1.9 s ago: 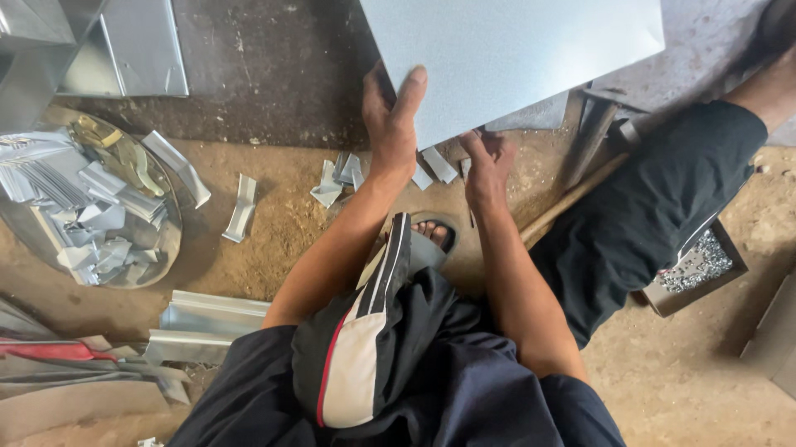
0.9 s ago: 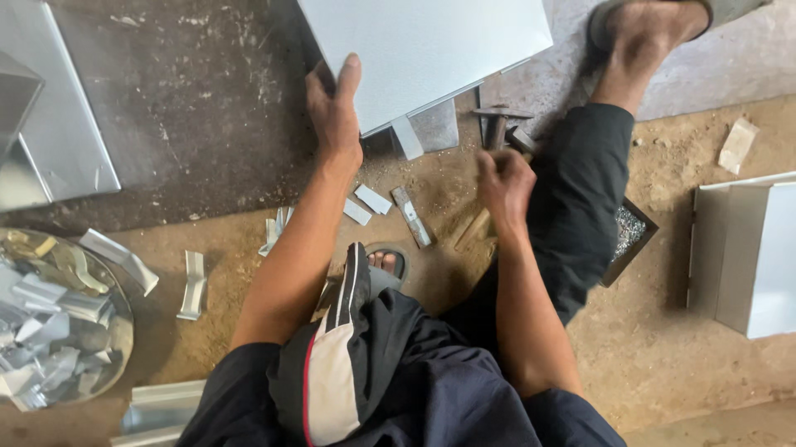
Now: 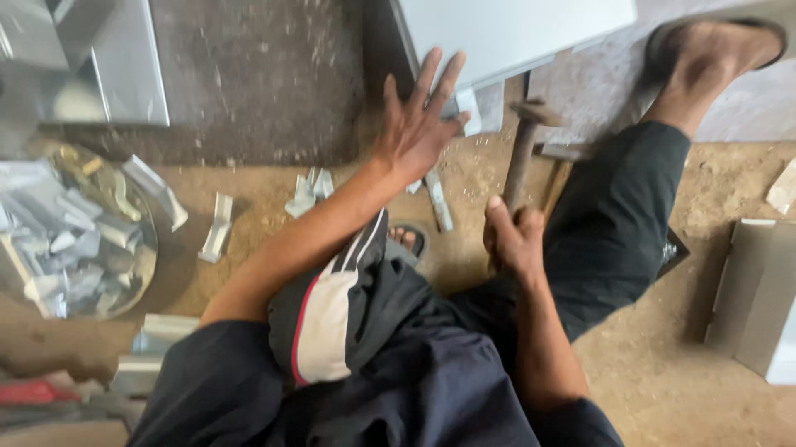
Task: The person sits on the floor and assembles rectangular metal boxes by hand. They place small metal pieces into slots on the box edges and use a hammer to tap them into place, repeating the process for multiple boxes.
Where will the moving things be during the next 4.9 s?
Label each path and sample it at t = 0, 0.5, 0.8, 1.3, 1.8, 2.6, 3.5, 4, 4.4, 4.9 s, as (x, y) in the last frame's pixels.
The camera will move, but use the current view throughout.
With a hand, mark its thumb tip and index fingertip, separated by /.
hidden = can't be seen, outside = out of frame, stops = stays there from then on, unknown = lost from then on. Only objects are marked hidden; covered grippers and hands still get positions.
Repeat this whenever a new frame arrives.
square sheet-metal box: (504, 31) (508, 20) (506, 25) (504, 30) (503, 21) (458, 60) (492, 44) (496, 37) (496, 20) (486, 28)
dark-handled pointed hammer: (520, 161) (502, 141) (487, 128) (481, 125) (489, 124) (490, 174) stops
left hand: (443, 129)/(465, 116) (425, 123)/(458, 114) (427, 119)/(458, 114) (427, 119)/(456, 112) (436, 115)/(454, 112) (444, 151)/(474, 102) (452, 89)/(476, 62) (466, 128)/(486, 57) (467, 117)/(485, 51) (469, 115)/(486, 50)
right hand: (492, 194)/(487, 221) (493, 168)/(489, 190) (488, 164)/(487, 188) (481, 163)/(480, 189) (486, 162)/(484, 178) (514, 190)/(533, 202) (611, 250)/(613, 248) (624, 245)/(626, 240) (478, 139)/(477, 134) (471, 117)/(474, 109)

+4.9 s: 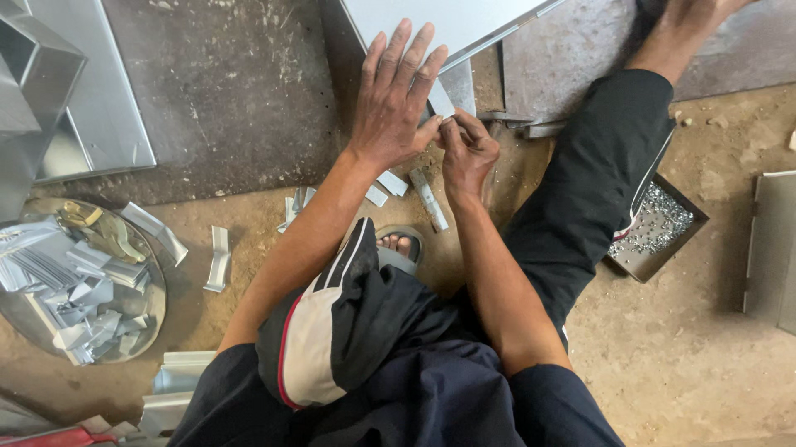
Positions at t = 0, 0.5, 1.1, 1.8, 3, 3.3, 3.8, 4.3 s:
square sheet-metal box: (442, 25) (439, 16) (445, 6) (450, 30) (450, 21) (454, 8) (432, 40) (439, 40)
hammer with light wooden handle: (537, 139) (550, 163) (495, 156) (481, 149) (512, 158) (519, 177) stops
small folded metal strip: (440, 99) (437, 103) (429, 102) (428, 102) (428, 106) (425, 106) (386, 108) (386, 108)
small folded metal strip: (376, 195) (376, 195) (376, 195) (376, 195) (376, 195) (376, 195) (376, 195) (351, 182)
left hand: (443, 117)/(445, 47) (437, 120)/(439, 47) (415, 102)/(420, 93) (420, 98)/(421, 87) (421, 95)/(422, 77) (424, 106)/(436, 96) (359, 58)/(309, 20) (319, 180)/(313, 161)
right hand: (447, 119)/(450, 109) (532, 184)/(548, 181) (500, 195)/(488, 221) (484, 190)/(487, 213) (484, 194)/(481, 215) (512, 189)/(496, 217) (452, 192)/(463, 173) (360, 194)/(362, 183)

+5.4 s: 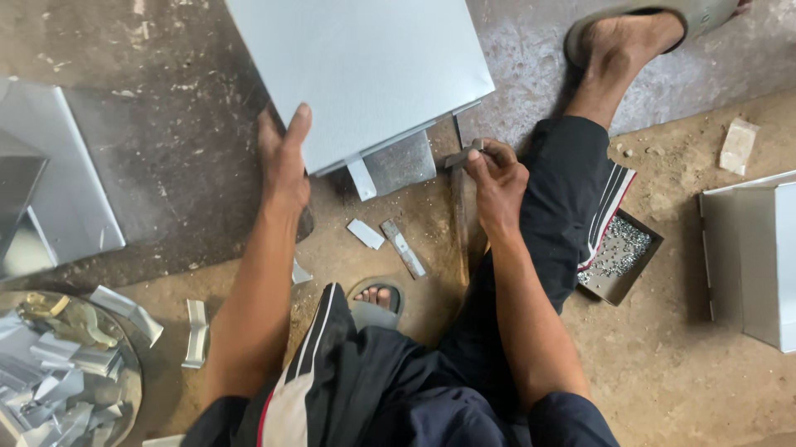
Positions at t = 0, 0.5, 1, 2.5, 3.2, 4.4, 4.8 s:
square sheet-metal box: (361, 65) (354, 91) (356, 96) (358, 101) (308, 104) (328, 119) (323, 110)
dark-handled pointed hammer: (460, 211) (460, 211) (460, 211) (460, 211) (460, 211) (451, 196) (440, 190)
small folded metal strip: (463, 155) (469, 139) (468, 142) hidden (398, 164) (409, 169) (409, 167)
left hand: (307, 111)/(273, 93) (315, 150)/(289, 131) (314, 152)/(289, 133) (315, 154)/(291, 137) (376, 175)/(382, 132) (401, 173)/(408, 155) (404, 178)/(404, 158)
right hand: (473, 155)/(479, 145) (470, 145)/(482, 132) (463, 147)/(480, 138) (453, 147)/(461, 154) (401, 155)/(409, 172) (446, 226)/(447, 243) (445, 222)/(442, 240)

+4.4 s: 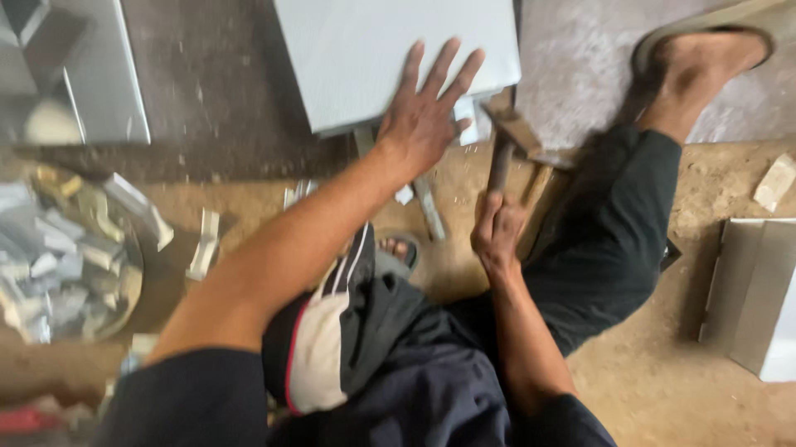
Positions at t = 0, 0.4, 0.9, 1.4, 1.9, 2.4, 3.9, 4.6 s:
square sheet-metal box: (392, 52) (389, 41) (391, 38) (392, 48) (373, 48) (383, 57) (387, 59) (388, 60)
dark-handled pointed hammer: (501, 159) (490, 151) (490, 153) (510, 191) (491, 187) stops
left hand: (458, 124)/(467, 108) (458, 130)/(461, 111) (472, 122)/(473, 78) (449, 130)/(466, 118) (440, 132)/(462, 129) (457, 125)/(468, 123) (460, 117)/(482, 108) (454, 117)/(457, 114)
right hand: (488, 188)/(481, 207) (488, 184)/(478, 203) (483, 186)/(479, 200) (515, 190)/(484, 219) (648, 269)/(655, 263) (623, 264)/(622, 268) (480, 169)/(495, 150) (515, 215)/(502, 243)

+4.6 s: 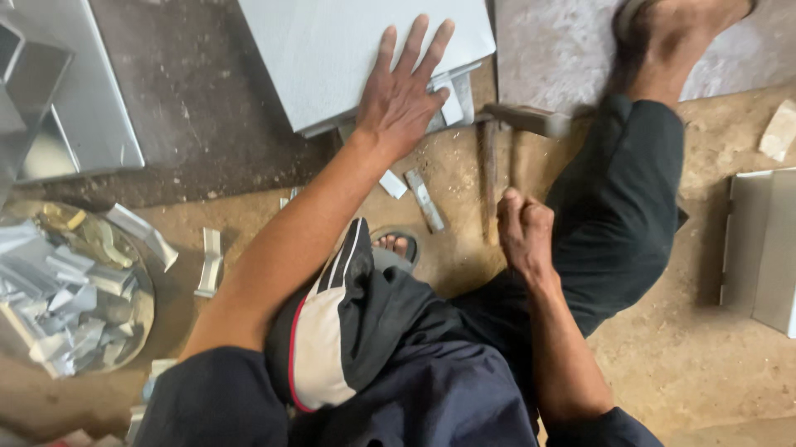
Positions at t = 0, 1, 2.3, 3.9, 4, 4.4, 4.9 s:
square sheet-metal box: (363, 52) (372, 70) (352, 1) hidden hidden hidden hidden
hammer with light wooden handle: (517, 155) (513, 176) (530, 184) stops
left hand: (437, 101)/(440, 97) (436, 97)/(437, 88) (419, 89)/(441, 24) unknown
right hand: (511, 192)/(502, 223) (502, 203)/(488, 231) (461, 45)/(467, 58) (540, 108)/(530, 109) (547, 118)/(550, 136) (578, 161)/(571, 161) (741, 272)/(737, 268)

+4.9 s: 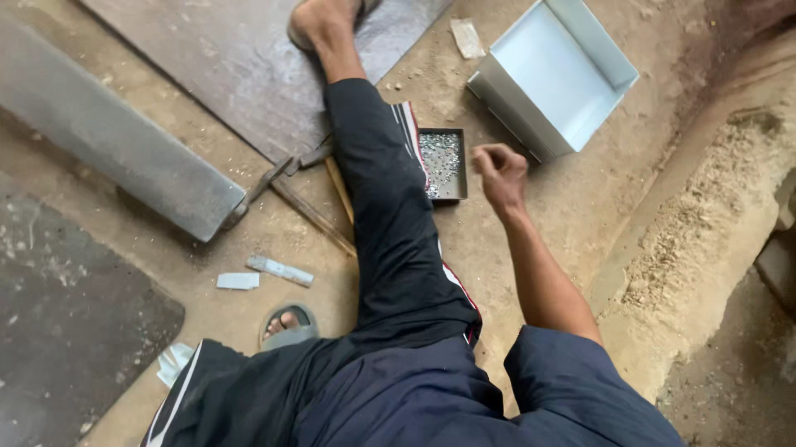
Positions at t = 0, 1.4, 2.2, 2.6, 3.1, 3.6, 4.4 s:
square sheet-metal box: hidden (182, 199) (190, 155) (220, 163) (209, 155) (204, 173) (200, 150)
flat steel bar: (280, 271) (280, 271) (280, 271) (280, 271) (238, 246) (234, 224) (226, 185)
left hand: (44, 318)/outside (115, 307)/(100, 305) (123, 261)/(101, 257) (143, 263)/(121, 256) (142, 257)/(112, 255) (145, 266)/(124, 253) (128, 265)/(123, 258)
right hand: (475, 149)/(475, 148) (269, 166)/(270, 138) (257, 139)/(240, 118) (261, 260)/(275, 239) (239, 256)/(231, 239) (255, 188)/(240, 186) (422, 167)/(427, 172)

